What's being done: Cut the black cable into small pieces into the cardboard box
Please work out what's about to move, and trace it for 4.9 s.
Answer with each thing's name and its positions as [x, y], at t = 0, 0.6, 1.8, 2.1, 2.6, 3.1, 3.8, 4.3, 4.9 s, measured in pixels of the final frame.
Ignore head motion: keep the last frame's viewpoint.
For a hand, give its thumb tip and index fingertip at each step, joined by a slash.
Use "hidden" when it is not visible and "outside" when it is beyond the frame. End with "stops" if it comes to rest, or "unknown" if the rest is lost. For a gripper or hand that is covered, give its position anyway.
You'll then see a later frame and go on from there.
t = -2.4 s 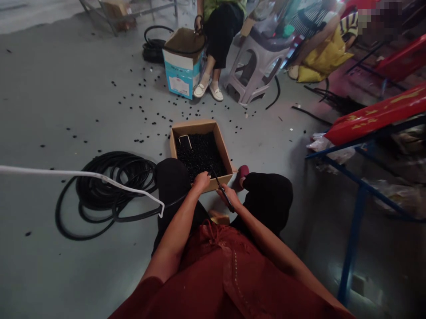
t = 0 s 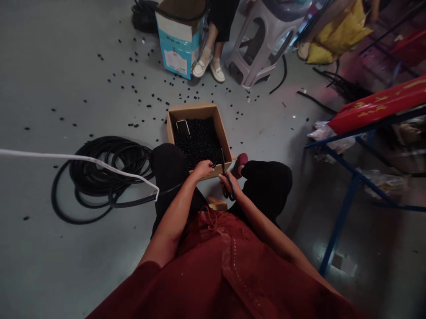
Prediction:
large black scissors: [225, 173] [226, 169] [218, 139] [209, 122] [215, 122] [210, 131] [208, 133] stops
coiled black cable: [108, 171] [107, 171] [126, 154] [145, 139] [173, 122] [182, 120] [186, 115] [185, 115] [180, 113]
handful of small black cable pieces: hidden hidden hidden hidden hidden hidden [228, 156] [234, 153] [225, 138]
left hand: [213, 170]/[214, 167] [216, 175]/[217, 164] [224, 127]/[217, 138] [215, 125]/[211, 134] [217, 125]/[213, 129] [215, 131]/[211, 135] [213, 133]/[210, 136] stops
right hand: [220, 175]/[222, 176] [218, 172]/[221, 167] [212, 144]/[217, 134] [206, 143]/[209, 130] [231, 147]/[227, 152] [223, 156]/[222, 159] [229, 157]/[228, 157] [233, 154]/[234, 152] [224, 138]/[224, 139]

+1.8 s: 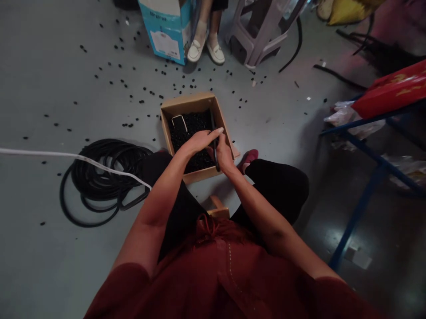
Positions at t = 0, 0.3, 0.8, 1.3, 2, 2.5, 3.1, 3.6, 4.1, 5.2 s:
large black scissors: [215, 142] [203, 122] [211, 120] [206, 130] [205, 132] [207, 137] [205, 136] [195, 128] [198, 123] [190, 109]
coiled black cable: [106, 175] [127, 154] [159, 129] [171, 123] [176, 116] [175, 116] [170, 113] [164, 111] [141, 119] [121, 129]
handful of small black cable pieces: hidden hidden hidden hidden [230, 151] [237, 147] [227, 131] [227, 128] [247, 106] hidden
left hand: [219, 130]/[214, 141] [210, 125]/[207, 136] [213, 125]/[209, 128] [211, 131]/[208, 134] [210, 133]/[207, 136] [210, 136]/[210, 137] [208, 134]/[208, 136] [201, 125]/[202, 129] [204, 121]/[206, 127] [197, 104]/[199, 106]
right hand: [208, 148]/[214, 136] [201, 147]/[204, 131] [233, 144]/[229, 148] [225, 153]/[224, 156] [232, 152]/[231, 152] [237, 148]/[237, 146] [226, 131]/[226, 132] [225, 127]/[227, 128] [245, 108]/[246, 107] [197, 133]/[195, 107]

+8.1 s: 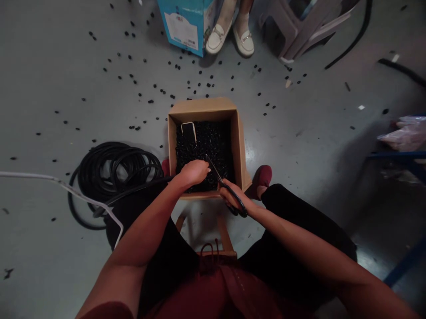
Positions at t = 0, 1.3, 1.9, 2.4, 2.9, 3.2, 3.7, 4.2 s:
large black scissors: hidden [228, 161] [226, 165] [227, 163] [223, 178] [223, 183] [232, 168] [228, 168]
coiled black cable: [114, 177] [103, 180] [107, 179] [109, 179] [109, 180] stops
left hand: [208, 169]/[207, 172] [199, 145]/[199, 154] [201, 146]/[200, 155] [203, 150]/[201, 159] [201, 162]/[197, 166] [203, 164]/[199, 166] [202, 145]/[200, 151] [209, 149]/[209, 153]

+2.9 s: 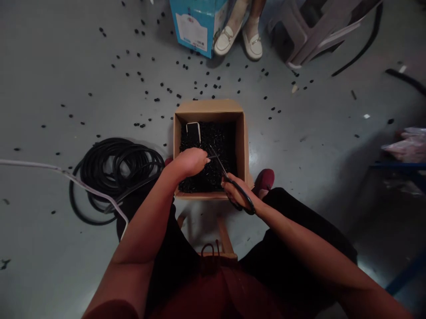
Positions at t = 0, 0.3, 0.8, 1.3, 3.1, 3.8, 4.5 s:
large black scissors: [228, 179] [228, 184] [239, 170] [234, 169] [230, 179] [248, 156] [236, 158]
left hand: [208, 161]/[202, 165] [209, 164]/[205, 166] [210, 145]/[207, 151] [217, 149]/[216, 153] [216, 163]/[212, 166] [227, 166]/[228, 165] [215, 142]/[214, 149]
right hand: [222, 185]/[224, 186] [221, 187]/[226, 190] [231, 168]/[230, 173] [226, 173]/[224, 171] [223, 182]/[227, 185] [232, 158]/[238, 153] [228, 163]/[228, 163]

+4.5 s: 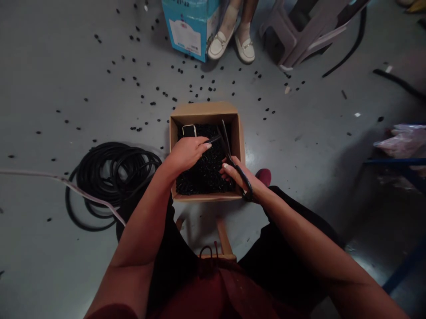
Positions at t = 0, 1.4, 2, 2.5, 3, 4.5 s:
large black scissors: [230, 159] [223, 178] [228, 172] [228, 170] [229, 169] [232, 173]
left hand: [209, 145]/[209, 151] [206, 159]/[200, 164] [207, 148]/[205, 152] [211, 152]/[209, 153] [212, 153]/[210, 155] [212, 156]/[211, 157]
right hand: [222, 165]/[223, 164] [216, 183]/[220, 184] [218, 174]/[219, 175] [219, 172]/[219, 173] [221, 170]/[224, 176] [226, 175]/[228, 178]

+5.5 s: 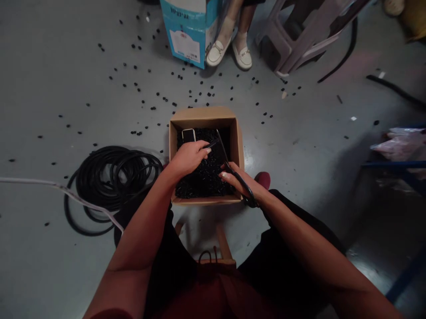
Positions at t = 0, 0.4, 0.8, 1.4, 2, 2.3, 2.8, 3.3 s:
large black scissors: [230, 169] [231, 168] [231, 168] [224, 180] [232, 168] [230, 172] [230, 171] [227, 174]
left hand: [206, 150]/[211, 148] [212, 153]/[216, 153] [213, 155]/[216, 156] [209, 163]/[207, 167] [211, 149]/[211, 157] [211, 150]/[211, 157] [212, 153]/[213, 157] [212, 155]/[211, 162]
right hand: [220, 174]/[220, 169] [221, 173]/[220, 169] [223, 171]/[223, 172] [217, 183]/[221, 185] [223, 172]/[223, 173] [221, 176]/[221, 172] [221, 175]/[222, 177] [219, 178]/[224, 181]

